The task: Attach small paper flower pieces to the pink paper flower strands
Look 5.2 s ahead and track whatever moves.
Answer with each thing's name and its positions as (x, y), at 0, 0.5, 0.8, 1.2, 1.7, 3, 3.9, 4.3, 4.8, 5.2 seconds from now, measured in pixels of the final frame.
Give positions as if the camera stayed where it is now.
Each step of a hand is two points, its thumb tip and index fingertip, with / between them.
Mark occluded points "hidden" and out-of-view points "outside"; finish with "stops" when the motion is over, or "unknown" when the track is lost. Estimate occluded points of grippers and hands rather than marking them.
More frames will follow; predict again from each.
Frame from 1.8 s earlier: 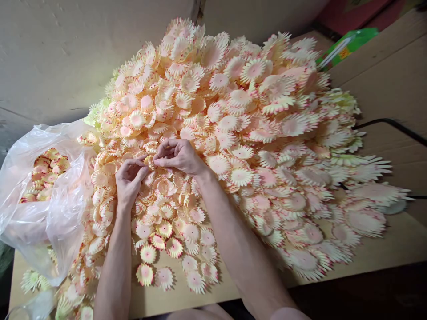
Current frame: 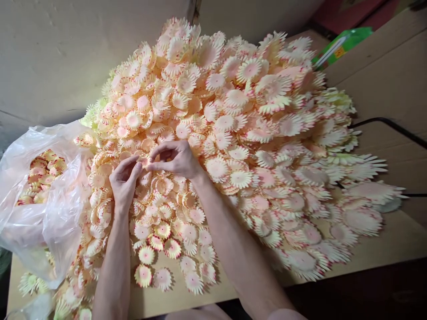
left hand: (141, 166)/(137, 158) (149, 172)/(143, 161) (150, 173)/(144, 160) (151, 174)/(145, 161) (141, 168)/(136, 164) (147, 169)/(138, 163) (143, 166)/(136, 160) (141, 167)/(138, 159) (147, 170)/(141, 160) (148, 171)/(145, 162)
right hand: (147, 168)/(152, 160) (149, 169)/(150, 160) (150, 169)/(151, 159) (149, 167)/(151, 159) (148, 166)/(152, 158) (147, 166)/(154, 160) (153, 157)/(161, 154) (148, 169)/(148, 160) (150, 171)/(151, 160) (150, 167)/(152, 159)

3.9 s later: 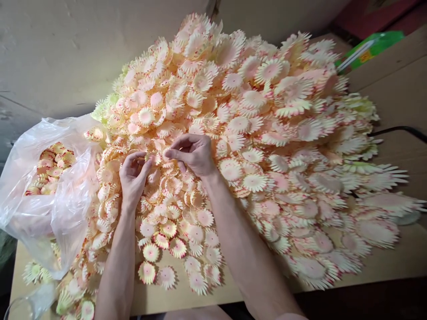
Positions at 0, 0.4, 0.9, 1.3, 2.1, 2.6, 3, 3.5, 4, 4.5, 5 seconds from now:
left hand: (152, 162)/(145, 156) (150, 163)/(147, 155) (156, 167)/(150, 156) (156, 167)/(154, 158) (155, 166)/(152, 158) (156, 166)/(153, 158) (155, 165)/(150, 156) (149, 163)/(148, 159) (149, 162)/(141, 159) (155, 164)/(148, 156) (154, 163)/(150, 158)
right hand: (164, 154)/(172, 152) (157, 165)/(158, 156) (160, 168)/(160, 157) (160, 163)/(161, 156) (160, 165)/(163, 159) (161, 168)/(163, 159) (159, 163)/(163, 158) (160, 163)/(166, 157) (161, 159)/(169, 153) (158, 165)/(165, 157) (157, 164)/(160, 157)

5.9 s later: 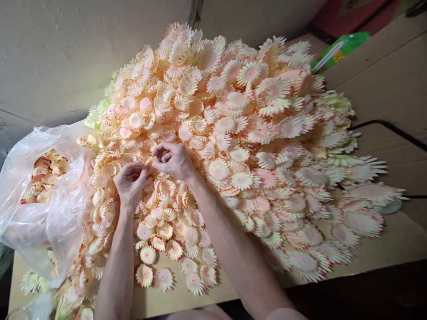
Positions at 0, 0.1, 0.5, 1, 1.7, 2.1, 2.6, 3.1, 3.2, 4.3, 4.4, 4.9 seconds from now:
left hand: (149, 167)/(144, 167) (144, 166)/(139, 167) (144, 164)/(135, 158) (146, 167)/(146, 163) (151, 170)/(144, 163) (151, 171)/(146, 163) (144, 168)/(145, 164) (150, 170)/(145, 161) (149, 170)/(146, 161) (158, 178)/(149, 160) (157, 178)/(149, 161) (154, 174)/(146, 162)

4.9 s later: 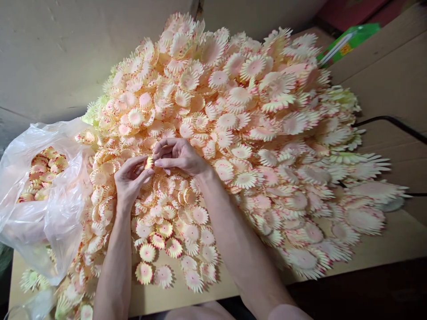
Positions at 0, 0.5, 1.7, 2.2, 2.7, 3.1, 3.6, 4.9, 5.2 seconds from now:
small stack of pink-tipped paper flower pieces: (150, 162) (151, 160) (149, 165) (149, 163) (147, 166) (140, 165) (143, 164) (147, 159) (147, 158)
left hand: (153, 172)/(145, 159) (151, 170)/(148, 156) (144, 165)/(141, 161) (142, 164)/(144, 162) (148, 166)/(143, 164) (140, 164)/(135, 162) (146, 164)/(137, 161) (149, 165)/(141, 166) (146, 164)/(137, 168)
right hand: (157, 167)/(156, 155) (156, 166)/(157, 154) (155, 168)/(159, 158) (154, 165)/(158, 157) (150, 170)/(153, 161) (163, 147)/(166, 147) (144, 168)/(149, 164) (152, 154)/(154, 160) (153, 150)/(153, 154)

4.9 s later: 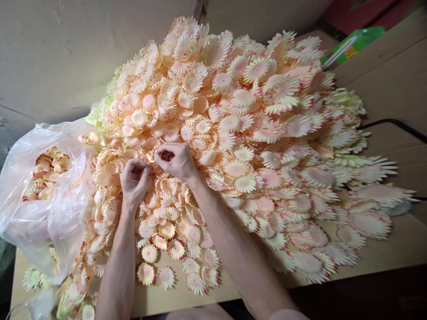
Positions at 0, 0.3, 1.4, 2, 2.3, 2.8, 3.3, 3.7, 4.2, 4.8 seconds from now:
small stack of pink-tipped paper flower pieces: (150, 160) (151, 158) (152, 165) (138, 159) (143, 158) (152, 163) (149, 163) (151, 162) (146, 154) (150, 162)
left hand: (152, 166)/(144, 167) (149, 164)/(140, 168) (148, 168)/(135, 163) (137, 164)/(134, 164) (141, 164)/(141, 161) (152, 170)/(150, 168) (151, 166)/(147, 160) (156, 170)/(146, 158) (152, 168)/(143, 154) (155, 170)/(146, 157)
right hand: (155, 155)/(157, 160) (157, 151)/(156, 155) (148, 161)/(158, 164) (160, 145)/(167, 158) (152, 161)/(169, 164) (153, 157)/(169, 167) (151, 168)/(156, 160) (152, 159)/(155, 151) (150, 162)/(157, 159) (154, 164)/(159, 159)

